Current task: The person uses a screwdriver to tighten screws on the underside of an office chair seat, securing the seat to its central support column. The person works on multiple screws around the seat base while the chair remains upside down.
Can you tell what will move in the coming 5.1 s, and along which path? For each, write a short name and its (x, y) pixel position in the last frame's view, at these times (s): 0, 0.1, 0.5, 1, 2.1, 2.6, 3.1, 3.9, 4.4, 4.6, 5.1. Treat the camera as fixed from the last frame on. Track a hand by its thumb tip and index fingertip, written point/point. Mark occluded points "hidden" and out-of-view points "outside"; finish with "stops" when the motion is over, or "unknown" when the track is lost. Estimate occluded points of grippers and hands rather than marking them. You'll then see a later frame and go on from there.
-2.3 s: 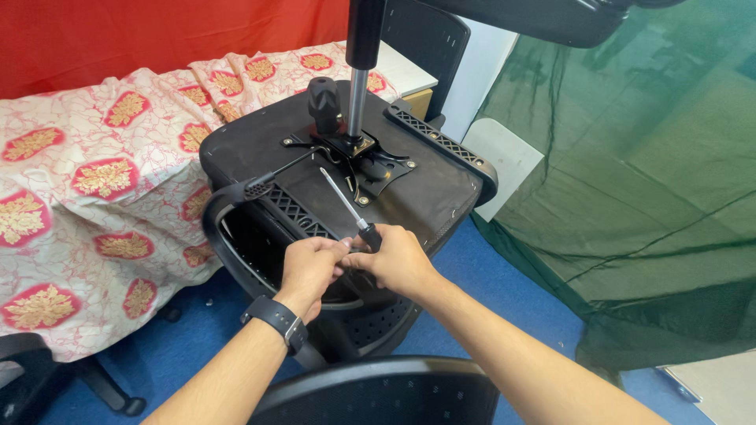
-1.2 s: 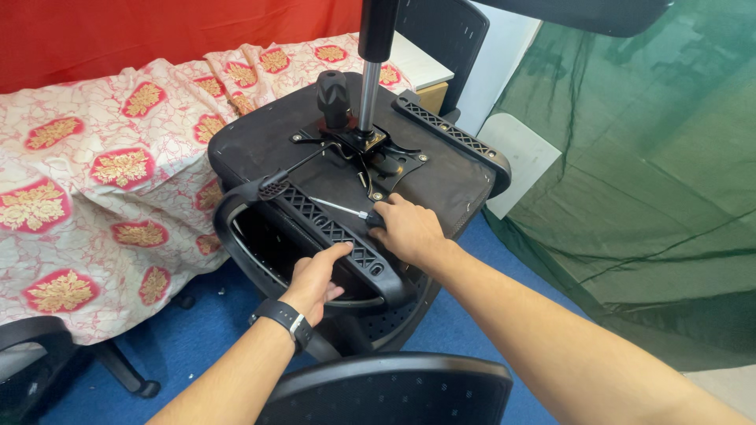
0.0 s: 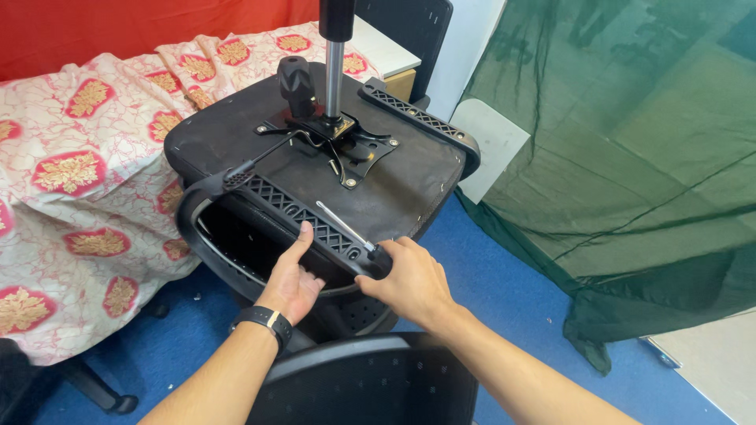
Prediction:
black-handled screwdriver: (367, 246) (371, 243) (377, 241) (375, 243) (356, 212) (342, 225) (339, 234) (338, 240) (336, 235) stops
left hand: (306, 226)/(323, 234) (318, 230)/(328, 233) (331, 239)/(334, 229) (332, 240)/(336, 229) (337, 243)/(335, 237) (337, 239)/(338, 235) (331, 242)/(332, 236) stops
right hand: (361, 283)/(379, 250) (364, 279)/(382, 246) (369, 275)/(388, 241) (370, 278)/(388, 249) (365, 248)/(367, 245) (361, 253)/(360, 244) (355, 255)/(368, 244) (354, 258)/(361, 241) (343, 251)/(366, 247) (337, 251)/(363, 239) (348, 254)/(366, 247)

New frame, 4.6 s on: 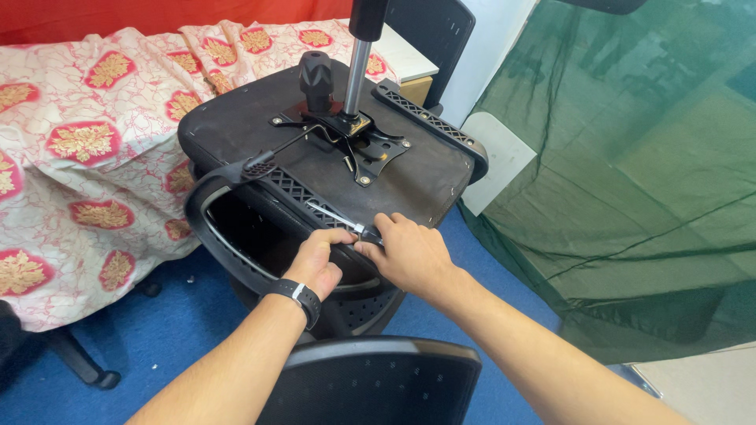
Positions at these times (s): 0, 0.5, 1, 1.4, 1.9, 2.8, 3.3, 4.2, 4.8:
right hand: (358, 247)/(382, 237) (367, 251)/(385, 245) (373, 251)/(379, 243) (363, 251)/(378, 238) (366, 250)/(376, 240) (359, 247)/(379, 240) (360, 245)/(386, 246) (360, 246)/(385, 243) (367, 250)/(376, 241)

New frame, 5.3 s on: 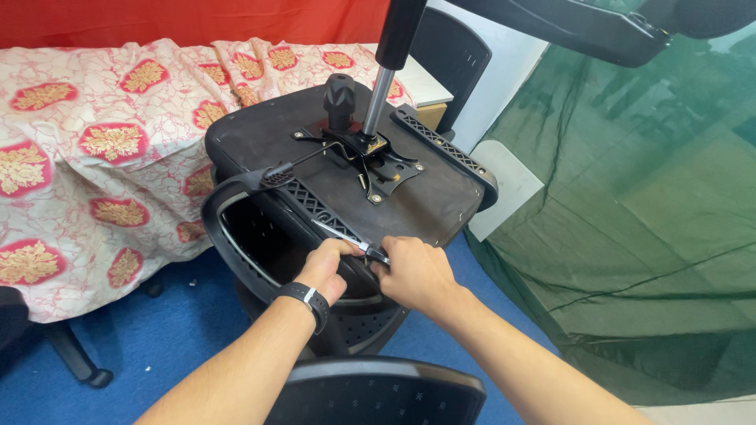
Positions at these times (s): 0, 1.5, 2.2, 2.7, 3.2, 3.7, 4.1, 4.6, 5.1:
black-handled screwdriver: (365, 247) (411, 225) (424, 233) (418, 230) (420, 232) (410, 226) (400, 228) (408, 225) (401, 226)
right hand: (376, 269)/(390, 266) (433, 230)/(430, 214) (441, 232)/(438, 213) (447, 230)/(433, 211) (444, 230)/(432, 214) (415, 204)/(416, 170) (404, 189)/(405, 179) (411, 189)/(410, 172) (387, 186)/(401, 169)

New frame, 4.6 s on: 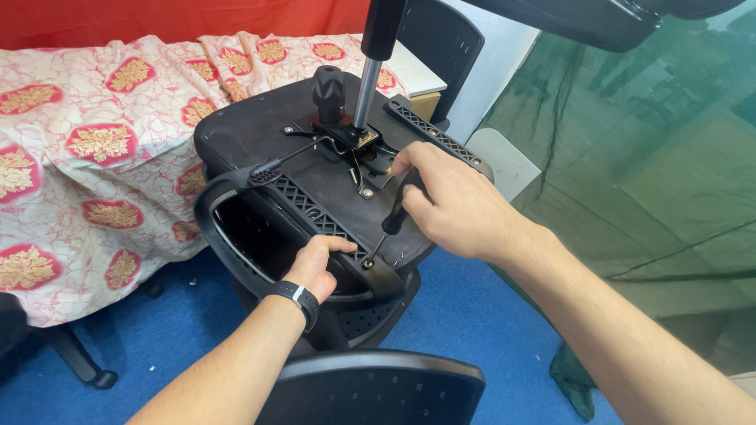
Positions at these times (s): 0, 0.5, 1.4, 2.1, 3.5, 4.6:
black-handled screwdriver: (393, 222) (386, 222) (384, 224) (381, 224) (378, 217) (382, 215)
right hand: (394, 185)/(394, 166) (370, 183)/(385, 164) (372, 185)/(381, 167) (382, 184)/(392, 184) (378, 180)/(383, 168) (372, 179)/(393, 180)

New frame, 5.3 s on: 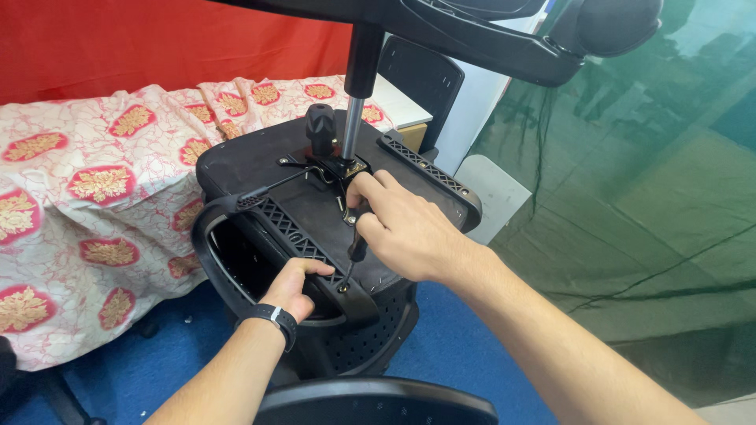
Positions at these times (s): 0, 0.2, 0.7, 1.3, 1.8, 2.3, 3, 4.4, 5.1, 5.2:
black-handled screwdriver: (358, 248) (358, 250) (365, 248) (366, 246) (369, 248) (371, 251) (384, 255) (412, 214) (408, 218) (405, 217)
black plastic loop armrest: (275, 254) (276, 254) (274, 253) (276, 255) (277, 255) (277, 258) (283, 266) (292, 271) stops
brass-coloured screw: (343, 287) (343, 289) (342, 288) (347, 289) (349, 289) (354, 290) (364, 294) (375, 295) stops
left hand: (328, 268)/(327, 262) (329, 269)/(329, 262) (329, 269)/(331, 263) (331, 269)/(334, 264) (333, 268)/(335, 265) (337, 271)/(336, 267) (343, 278)/(342, 274) (353, 274)/(356, 274) (290, 244)/(285, 259) (289, 244)/(287, 259)
right hand: (358, 212)/(354, 204) (344, 219)/(363, 216) (362, 216)/(379, 218) (360, 208)/(358, 186) (369, 219)/(370, 191) (375, 222)/(380, 202) (375, 224)/(405, 217) (428, 189)/(441, 189) (394, 171)/(397, 173) (375, 190)/(378, 184)

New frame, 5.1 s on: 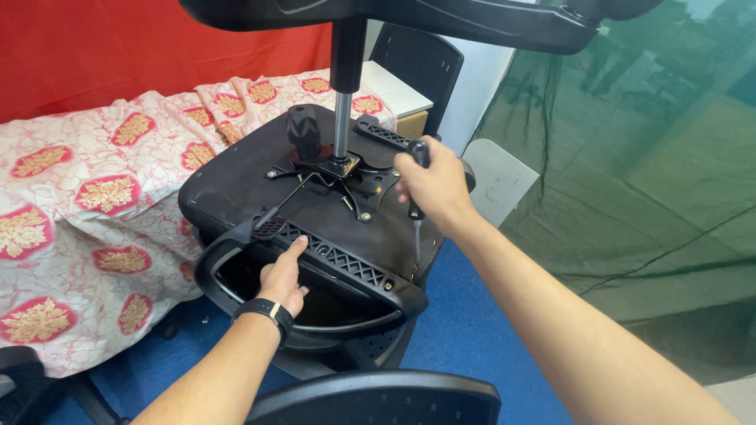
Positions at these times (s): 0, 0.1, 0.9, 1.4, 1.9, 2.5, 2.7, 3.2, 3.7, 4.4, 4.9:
black-handled screwdriver: (417, 207) (414, 206) (348, 205) (366, 217) (421, 254) (425, 249) (418, 249) (346, 229) (332, 239) (319, 241) (324, 239)
black plastic loop armrest: (307, 269) (307, 268) (309, 276) (307, 275) (314, 278) (321, 280) (320, 279) (319, 280) (316, 277) (307, 279) (307, 277)
left hand: (303, 239)/(298, 254) (302, 239)/(300, 254) (298, 238)/(298, 260) (295, 234)/(288, 256) (305, 240)/(305, 253) (314, 245)/(314, 255) (314, 243)/(312, 254) (314, 243)/(310, 260) (311, 243)/(310, 258) stops
right hand: (400, 161)/(403, 163) (382, 181)/(385, 175) (347, 218)/(346, 201) (361, 231)/(370, 229) (381, 234)/(381, 236) (387, 222)/(387, 220) (378, 221)/(381, 219) (336, 249)/(340, 239) (331, 253)/(335, 241) (322, 253)/(323, 245) (318, 252)/(327, 238)

